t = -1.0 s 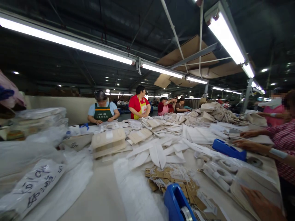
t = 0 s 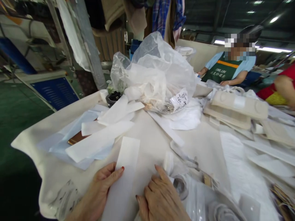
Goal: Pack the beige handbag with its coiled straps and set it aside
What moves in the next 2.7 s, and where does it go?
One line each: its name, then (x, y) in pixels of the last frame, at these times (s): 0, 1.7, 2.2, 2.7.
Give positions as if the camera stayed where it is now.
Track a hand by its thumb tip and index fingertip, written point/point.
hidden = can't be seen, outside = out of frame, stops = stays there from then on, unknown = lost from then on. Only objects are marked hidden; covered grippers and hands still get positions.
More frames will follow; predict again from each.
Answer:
beige handbag with coiled straps: (177, 204) (182, 189) (169, 208) (159, 214)
white foam padding strip: (123, 178) (163, 173) (168, 167) hidden
left hand: (126, 170)/(128, 165) (160, 185)/(161, 182) (171, 178)/(170, 165) unknown

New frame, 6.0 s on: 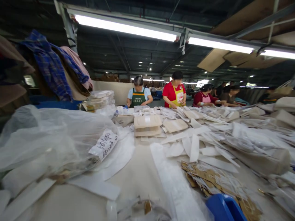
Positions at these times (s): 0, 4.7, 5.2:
beige handbag with coiled straps: hidden (201, 168) outside

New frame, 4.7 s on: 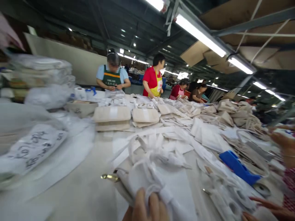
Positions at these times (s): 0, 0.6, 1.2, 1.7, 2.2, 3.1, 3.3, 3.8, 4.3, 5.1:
beige handbag with coiled straps: (147, 187) outside hidden hidden hidden hidden hidden outside outside outside
right hand: (159, 199)/(152, 182) outside unknown

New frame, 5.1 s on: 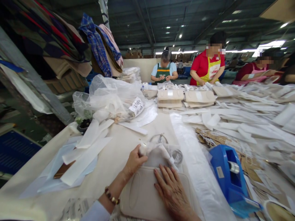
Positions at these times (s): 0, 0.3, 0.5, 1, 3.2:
beige handbag with coiled straps: (156, 183) (156, 183) (158, 183) (160, 183) (158, 165)
left hand: (147, 158)/(147, 146) (148, 145)/(148, 144) (150, 149)/(142, 138) (154, 163)/(155, 156) (160, 142)/(160, 146)
right hand: (158, 183)/(154, 171) (158, 183)/(155, 170) (158, 182)/(154, 170) (166, 159)/(173, 149) outside

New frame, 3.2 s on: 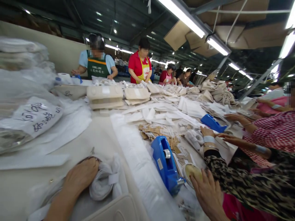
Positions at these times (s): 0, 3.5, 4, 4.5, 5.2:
beige handbag with coiled straps: (94, 203) (95, 194) (92, 203) (92, 208) outside
left hand: (92, 165)/(96, 169) (104, 164)/(109, 168) (100, 168)/(109, 170) unknown
right hand: (199, 180)/(196, 173) (107, 164)/(102, 165) (110, 176)/(104, 175) (104, 169)/(105, 173) (80, 214)/outside

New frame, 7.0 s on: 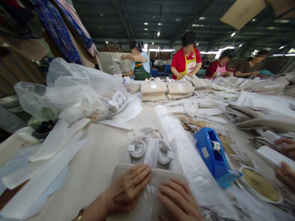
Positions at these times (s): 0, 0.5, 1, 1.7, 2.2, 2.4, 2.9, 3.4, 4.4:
beige handbag with coiled straps: (150, 181) (149, 187) (149, 186) (149, 184) (150, 177) (149, 178) (159, 168) (160, 168) (160, 173)
translucent wrapping paper band: (150, 175) (148, 181) (148, 181) (147, 183) (149, 188) (148, 188) (160, 192) (161, 191) (159, 188)
left hand: (138, 187)/(152, 176) (139, 204)/(152, 192) outside/(153, 198) outside/(151, 195) (135, 205)/(152, 189) (135, 205)/(152, 188) (157, 193)/(162, 176) (157, 191)/(163, 176) (150, 195)/(162, 179)
right hand: (165, 207)/(159, 198) outside/(175, 208) outside outside outside outside outside outside (170, 207)/(161, 203)

